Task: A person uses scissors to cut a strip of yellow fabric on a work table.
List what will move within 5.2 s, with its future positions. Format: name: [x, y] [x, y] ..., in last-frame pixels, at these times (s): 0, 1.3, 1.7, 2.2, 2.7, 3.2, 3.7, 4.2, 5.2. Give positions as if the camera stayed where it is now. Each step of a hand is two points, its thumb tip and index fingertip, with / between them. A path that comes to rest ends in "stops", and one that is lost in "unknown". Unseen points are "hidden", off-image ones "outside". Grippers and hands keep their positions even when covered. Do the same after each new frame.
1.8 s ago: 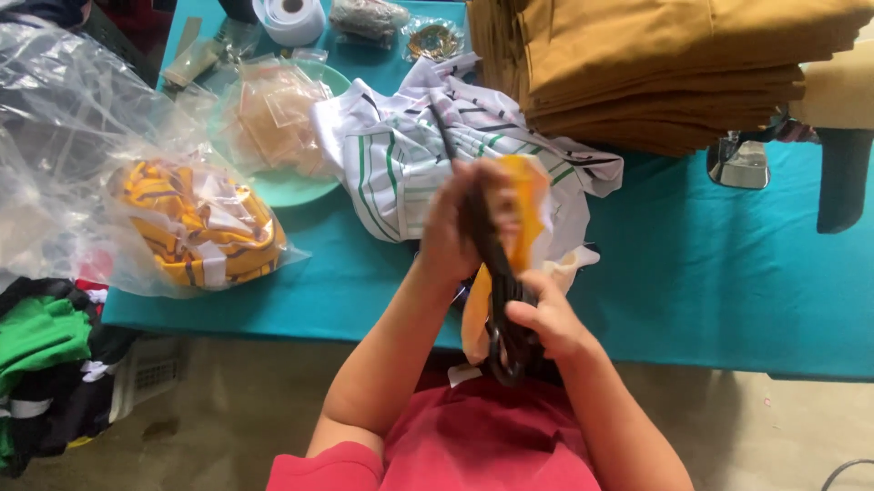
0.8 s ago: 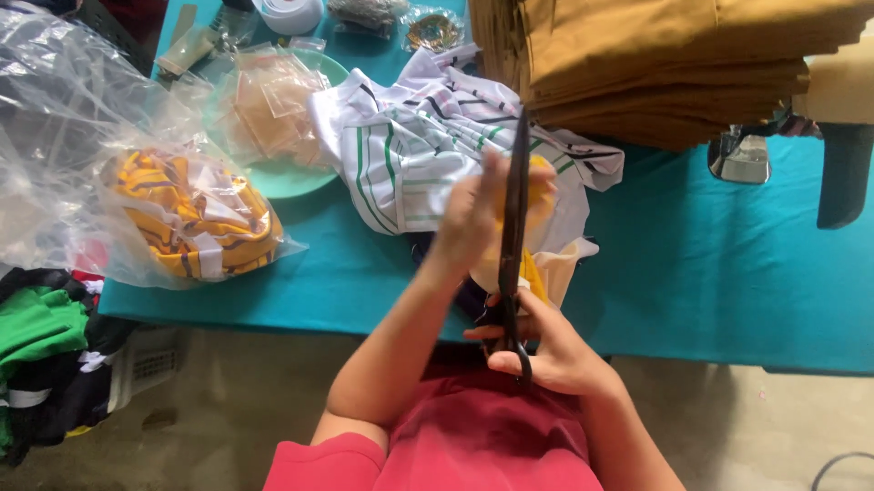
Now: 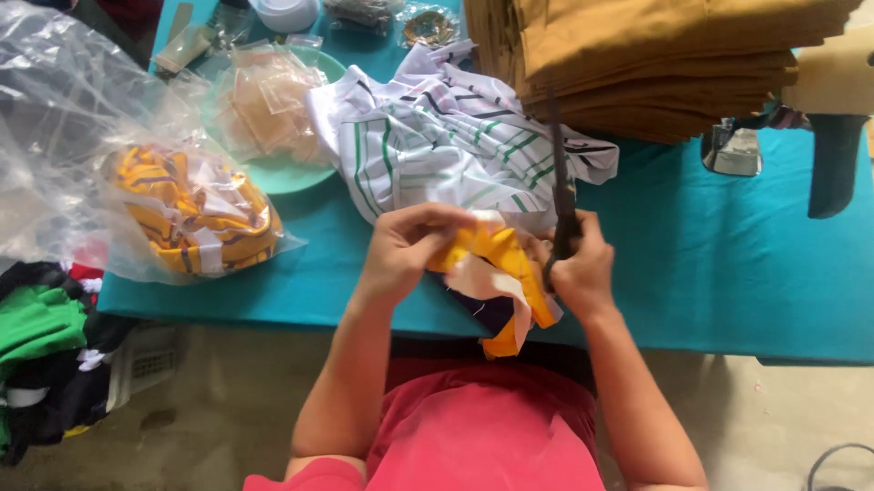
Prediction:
large black scissors: [564, 205] [779, 154] [742, 199] [592, 257] [537, 276] [527, 278] [506, 295] [506, 292] [497, 275]
yellow and white fabric piece: [508, 262] [573, 201] [568, 204] [556, 209] stops
narrow yellow fabric strip: [503, 311] [462, 272] [460, 277] [456, 276] [457, 275] [457, 275] [455, 276] [454, 272] [448, 273]
left hand: [452, 225]/[467, 215] [470, 152]/[479, 143] [482, 199]/[496, 185] [465, 201]/[479, 201] [454, 169]/[477, 160] [457, 184]/[483, 177] [472, 185]/[479, 166] [467, 175]/[481, 163] [475, 202]/[468, 141]
right hand: [528, 240]/[556, 219] [706, 219]/[759, 186] [688, 274]/[688, 236] [558, 334]/[575, 273] [534, 350]/[517, 294] [540, 365]/[527, 289] [524, 373]/[502, 308] [521, 371]/[498, 303] [512, 349]/[489, 288]

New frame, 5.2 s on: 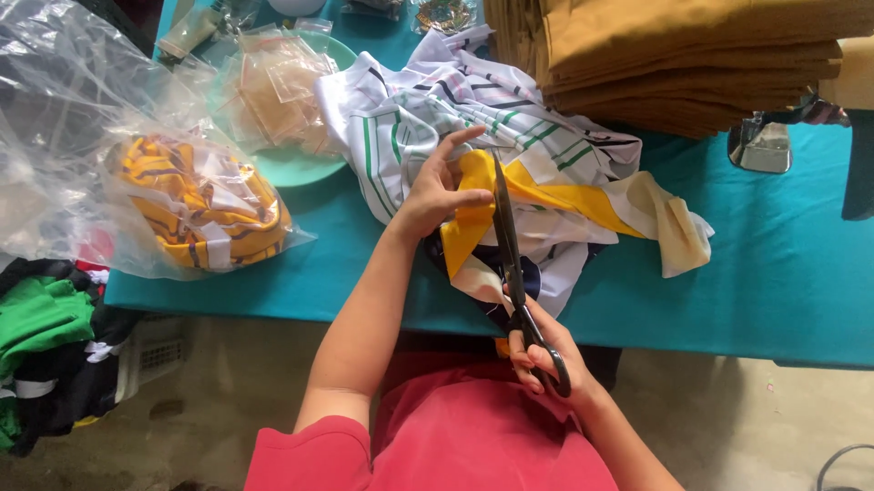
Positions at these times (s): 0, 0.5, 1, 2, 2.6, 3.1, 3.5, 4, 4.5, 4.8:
large black scissors: [513, 273] [508, 248] [506, 251] [501, 233] [498, 212] [496, 213] stops
narrow yellow fabric strip: [462, 270] [462, 266] [459, 265] [462, 260] [462, 253] stops
left hand: [492, 196]/[485, 131] [494, 201]/[484, 121] [480, 167]/[478, 167] [467, 152]/[471, 155] [463, 140]/[464, 145] [466, 148]/[465, 139] [467, 147]/[468, 140] [461, 143]/[462, 141] stops
right hand: [529, 351]/[504, 286] [513, 323]/[496, 263] [508, 328]/[494, 266] [509, 302]/[490, 252] [503, 277]/[487, 230] [498, 281]/[487, 230] [491, 286]/[484, 230] [487, 287]/[481, 230] [490, 288]/[480, 233] [493, 292]/[482, 236]

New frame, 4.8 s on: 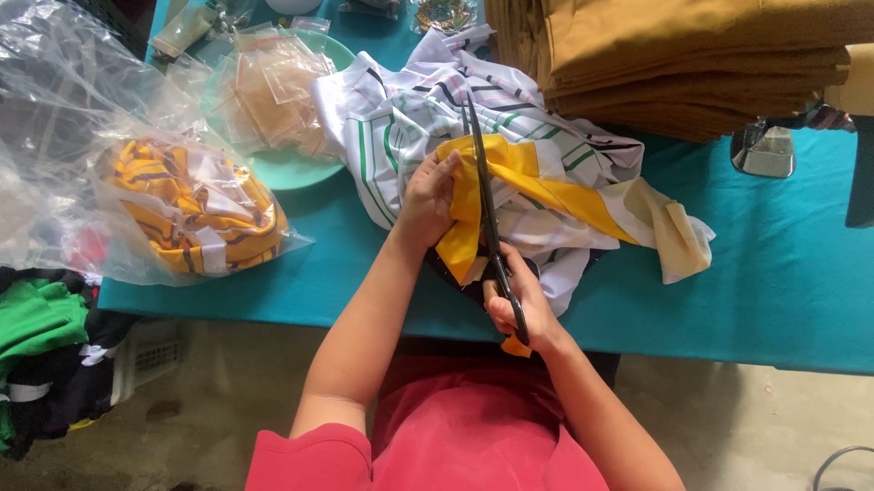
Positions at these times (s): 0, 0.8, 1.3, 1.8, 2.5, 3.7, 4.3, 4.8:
large black scissors: [490, 224] [488, 222] [493, 223] [490, 224] [489, 224] [498, 242] [612, 193] [622, 206]
narrow yellow fabric strip: [459, 261] [458, 262] [457, 261] [457, 262] [455, 262] [455, 268] [466, 277] [524, 257]
left hand: [455, 153]/[464, 148] [457, 147]/[462, 146] [462, 156]/[464, 156] [463, 156]/[464, 157] [460, 159]/[462, 159] [460, 156]/[460, 157] [472, 166]/[473, 164] [524, 251]/[544, 241]
right hand: [492, 302]/[481, 244] [481, 291]/[479, 245] [488, 289]/[483, 242] [485, 295]/[481, 245] [482, 290]/[478, 242] [493, 325]/[500, 246] [639, 271]/[633, 206] [523, 288]/[537, 213]

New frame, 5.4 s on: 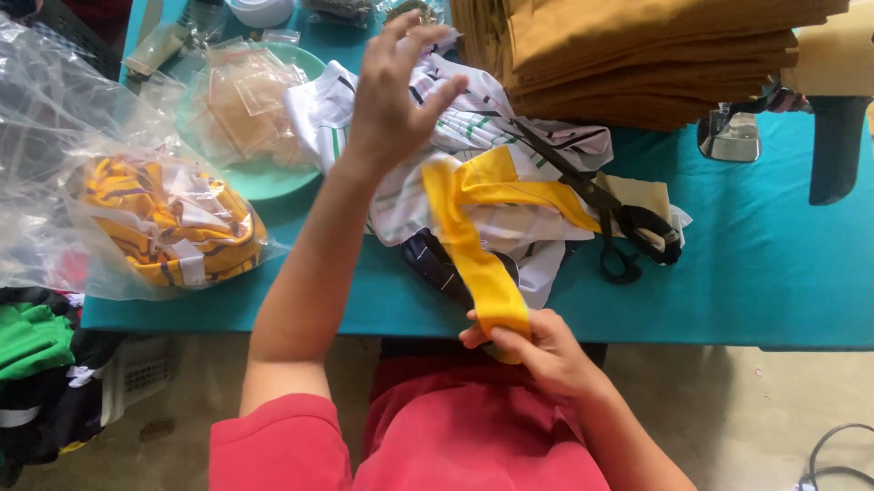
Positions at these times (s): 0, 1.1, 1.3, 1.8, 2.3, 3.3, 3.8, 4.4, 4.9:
narrow yellow fabric strip: [483, 270] [476, 268] [476, 267] [485, 278] [534, 326] [487, 240] [511, 264] [473, 281] [453, 194]
left hand: [466, 78]/[446, 35] [481, 268]/[492, 263] [475, 272]/[487, 264] [482, 273]/[492, 269] [543, 302]/[561, 297] [430, 141]/[439, 135] [519, 278]/[526, 261] [464, 261]/[469, 242] [392, 238]/[399, 233]
right hand: [493, 332]/[468, 318] [576, 383]/[558, 334] [546, 344]/[538, 271] [500, 301]/[504, 261] [509, 339]/[498, 248] [511, 309]/[502, 300] [535, 249]/[510, 237] [472, 286]/[464, 257] [458, 176]/[444, 161]

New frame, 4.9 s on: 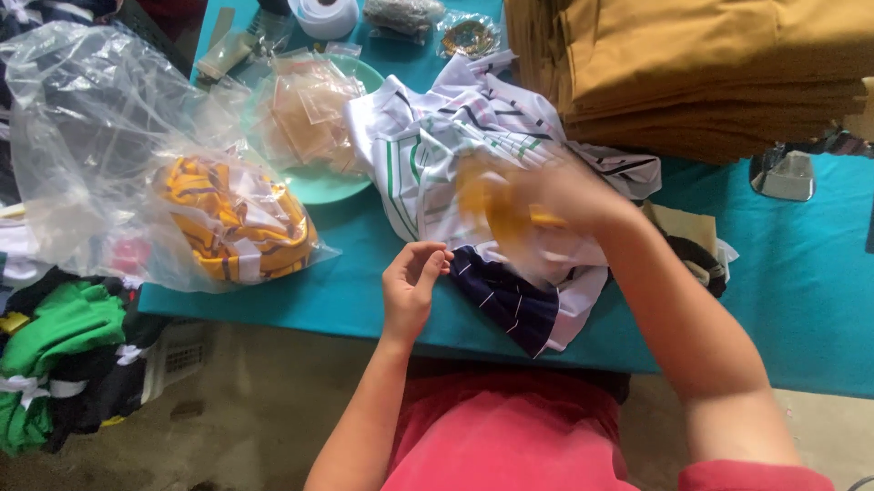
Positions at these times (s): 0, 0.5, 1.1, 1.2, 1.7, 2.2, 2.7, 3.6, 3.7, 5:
large black scissors: [641, 226] [641, 226] [641, 226] [641, 226] [635, 222] [635, 220] [636, 223] [591, 214] [641, 239] [641, 239]
yellow and white fabric piece: [549, 215] [549, 215] [549, 215] [549, 215] [549, 215] [549, 215] [585, 225] [519, 307] [531, 305] [526, 300]
left hand: [440, 253]/[446, 248] [472, 270]/[474, 260] [533, 260]/[518, 187] [515, 235]/[507, 200] [518, 254]/[522, 252] [523, 254]/[520, 245] [527, 212]/[513, 202] [496, 269]/[514, 269] [519, 266]/[540, 262] [524, 121]/[502, 67]
right hand: [512, 199]/[495, 182] [504, 230]/[506, 190] [585, 341]/[517, 272] [540, 319]/[522, 281] [631, 241]/[649, 222] [631, 233]/[652, 214] [641, 240]/[654, 222] [578, 221]/[589, 195] [566, 267]/[574, 204] [546, 381]/[518, 318]

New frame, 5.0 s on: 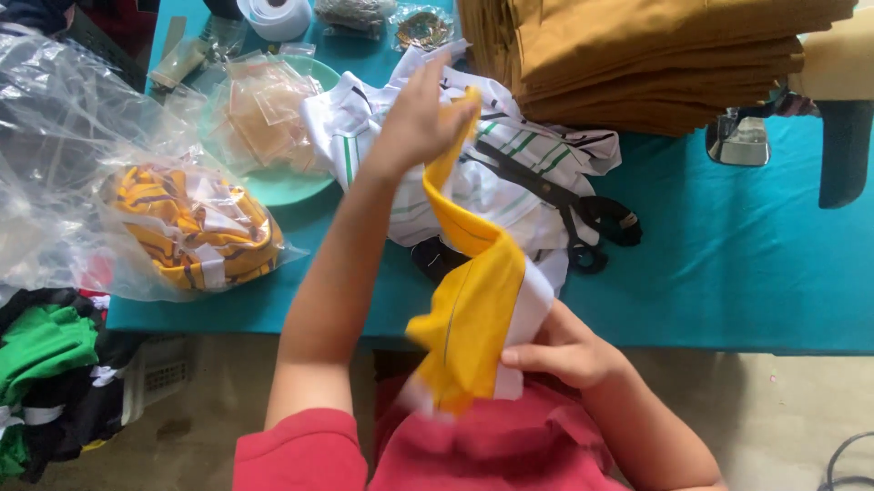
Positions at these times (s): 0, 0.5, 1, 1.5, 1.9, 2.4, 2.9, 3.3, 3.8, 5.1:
yellow and white fabric piece: [486, 280] [477, 277] [499, 366] [506, 364] [519, 347] [503, 234] [460, 181] [465, 180] [461, 177] [467, 183]
left hand: [477, 104]/[452, 52] [423, 288]/[471, 315] [495, 278]/[500, 295] [494, 294]/[523, 287] [502, 308]/[491, 332] [491, 89]/[482, 89] [457, 216]/[451, 247] [477, 236]/[480, 230] [482, 241]/[489, 223] [487, 251]/[470, 186]
right hand: [505, 356]/[477, 297] [504, 378]/[476, 300] [589, 443]/[519, 427] [592, 431]/[515, 407] [584, 437]/[513, 390] [510, 342]/[487, 270] [491, 240]/[499, 170] [521, 210]/[537, 137] [516, 206]/[532, 151] [522, 221]/[515, 204]

